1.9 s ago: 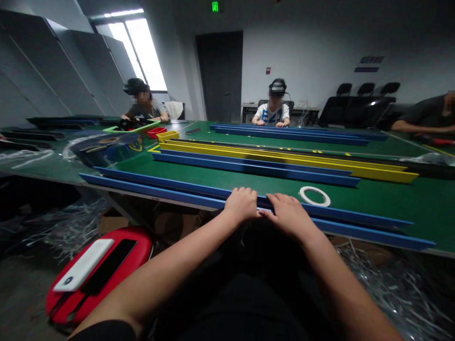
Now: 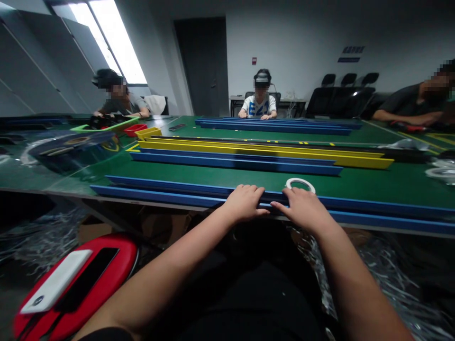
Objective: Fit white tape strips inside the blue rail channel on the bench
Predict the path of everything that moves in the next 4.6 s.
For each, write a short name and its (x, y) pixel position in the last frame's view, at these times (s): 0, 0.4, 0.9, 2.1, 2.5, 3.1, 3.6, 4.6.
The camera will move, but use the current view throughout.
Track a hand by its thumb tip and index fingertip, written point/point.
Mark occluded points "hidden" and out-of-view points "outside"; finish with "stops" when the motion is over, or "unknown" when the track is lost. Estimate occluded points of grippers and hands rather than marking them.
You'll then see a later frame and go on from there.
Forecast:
long blue rail channel: (277, 203) (259, 202) (281, 204) (302, 205) (298, 208) (292, 212) (296, 194) (305, 147)
left hand: (269, 212)/(265, 192) (212, 205)/(211, 186) (222, 204)/(220, 187) (241, 211)/(239, 189) (240, 213)/(240, 192) (246, 222)/(247, 202) (250, 218)/(253, 200) (271, 205)/(259, 181)
right hand: (273, 204)/(283, 195) (209, 201)/(223, 191) (219, 202)/(233, 192) (285, 212)/(281, 214) (290, 206)/(277, 205) unknown

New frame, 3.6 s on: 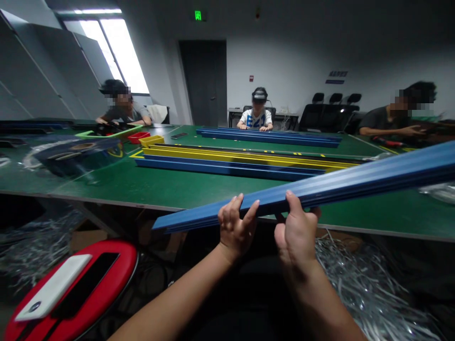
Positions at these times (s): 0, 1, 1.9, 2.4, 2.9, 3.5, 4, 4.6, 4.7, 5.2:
long blue rail channel: (291, 197) (297, 158) (288, 136) (253, 135) (236, 145) (231, 181) (236, 199) (245, 205) stops
left hand: (252, 219)/(254, 203) (271, 206)/(261, 185) (277, 210)/(252, 184) unknown
right hand: (293, 192)/(303, 193) (294, 155)/(332, 147) (262, 152)/(324, 105) (243, 143)/(283, 78) (238, 163)/(250, 116) (261, 204)/(255, 175) (269, 215)/(259, 191) (271, 216)/(264, 199) (271, 215)/(264, 198) (293, 200)/(293, 200)

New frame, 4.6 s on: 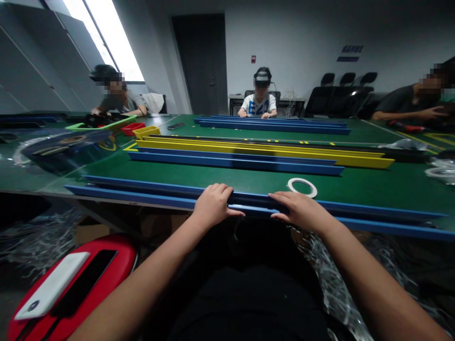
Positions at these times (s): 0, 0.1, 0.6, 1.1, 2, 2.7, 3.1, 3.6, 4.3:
long blue rail channel: (245, 203) (245, 203) (246, 203) (249, 202) (270, 203) (330, 207) (330, 207) (330, 209) (334, 209)
white tape roll: (302, 188) (302, 188) (300, 187) (257, 179) (252, 185) (320, 188) (270, 184) (216, 184) (227, 187)
left hand: (243, 215)/(233, 192) (244, 213)/(234, 191) (238, 210)/(235, 189) (237, 211)/(236, 189) (219, 205)/(216, 187) (287, 212)/(277, 191) (223, 204)/(223, 184) (199, 201)/(195, 185) (212, 205)/(205, 188)
right hand: (275, 215)/(267, 195) (275, 214)/(268, 194) (299, 195)/(300, 195) (254, 189)/(257, 187) (246, 193)/(249, 193) (317, 194)/(318, 196) (262, 187)/(265, 188) (204, 189)/(209, 187) (219, 191)/(223, 190)

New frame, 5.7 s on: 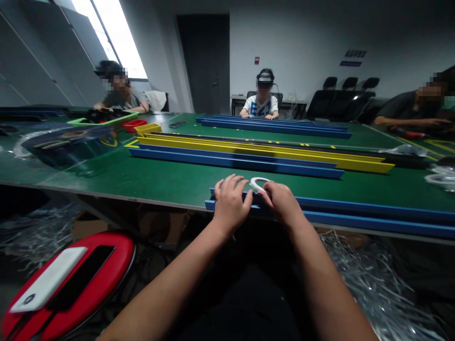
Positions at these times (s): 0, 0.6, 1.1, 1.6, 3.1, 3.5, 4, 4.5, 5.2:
white tape roll: (263, 186) (247, 190) (248, 191) (247, 192) (246, 191) (247, 190) (254, 190) (257, 193) (270, 191)
left hand: (251, 191)/(249, 182) (239, 192)/(241, 187) (242, 192)/(241, 189) (242, 193)/(243, 190) (244, 194)/(242, 190) (239, 189)/(240, 189) (220, 180)/(217, 178) (214, 184)/(210, 183) (208, 185)/(204, 183)
right hand: (260, 191)/(264, 191) (252, 193)/(256, 192) (250, 197)/(255, 192) (250, 197)/(249, 190) (252, 196)/(249, 191) (253, 195)/(248, 190) (258, 192)/(246, 183) (259, 193)/(247, 188) (276, 192)/(260, 182)

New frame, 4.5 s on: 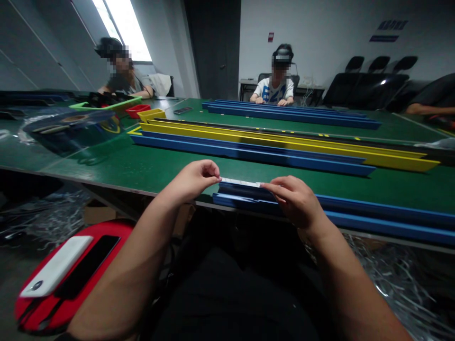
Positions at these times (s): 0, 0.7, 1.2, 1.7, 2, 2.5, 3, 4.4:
white tape roll: (274, 192) (293, 192) (290, 202) hidden hidden hidden hidden hidden
left hand: (223, 179)/(219, 178) (216, 180)/(212, 177) (218, 189)/(214, 186) (216, 189)/(215, 186) (216, 189)/(217, 185) (217, 189)/(221, 184) (216, 189)/(218, 187) (228, 191)/(236, 186)
right hand: (277, 192)/(262, 186) (300, 194)/(280, 181) (298, 204)/(277, 198) (296, 207)/(277, 199) (293, 208)/(276, 199) (297, 212)/(278, 198) (292, 203)/(276, 202) (292, 207)/(281, 206)

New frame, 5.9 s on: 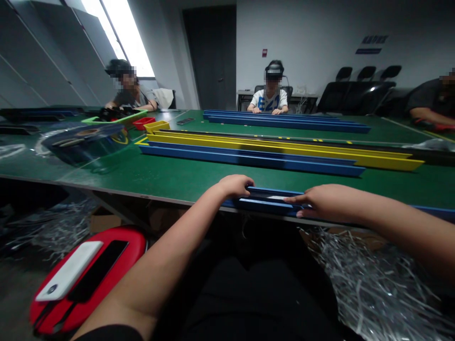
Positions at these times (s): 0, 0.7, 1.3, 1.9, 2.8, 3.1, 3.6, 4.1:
left hand: (248, 194)/(253, 188) (247, 194)/(253, 188) (247, 194)/(253, 188) (248, 194)/(253, 188) (257, 195)/(260, 189) stops
right hand: (301, 211)/(289, 196) (298, 214)/(286, 204) (290, 213)/(286, 204) (291, 213)/(287, 204) (295, 212)/(288, 200) (302, 211)/(287, 199) stops

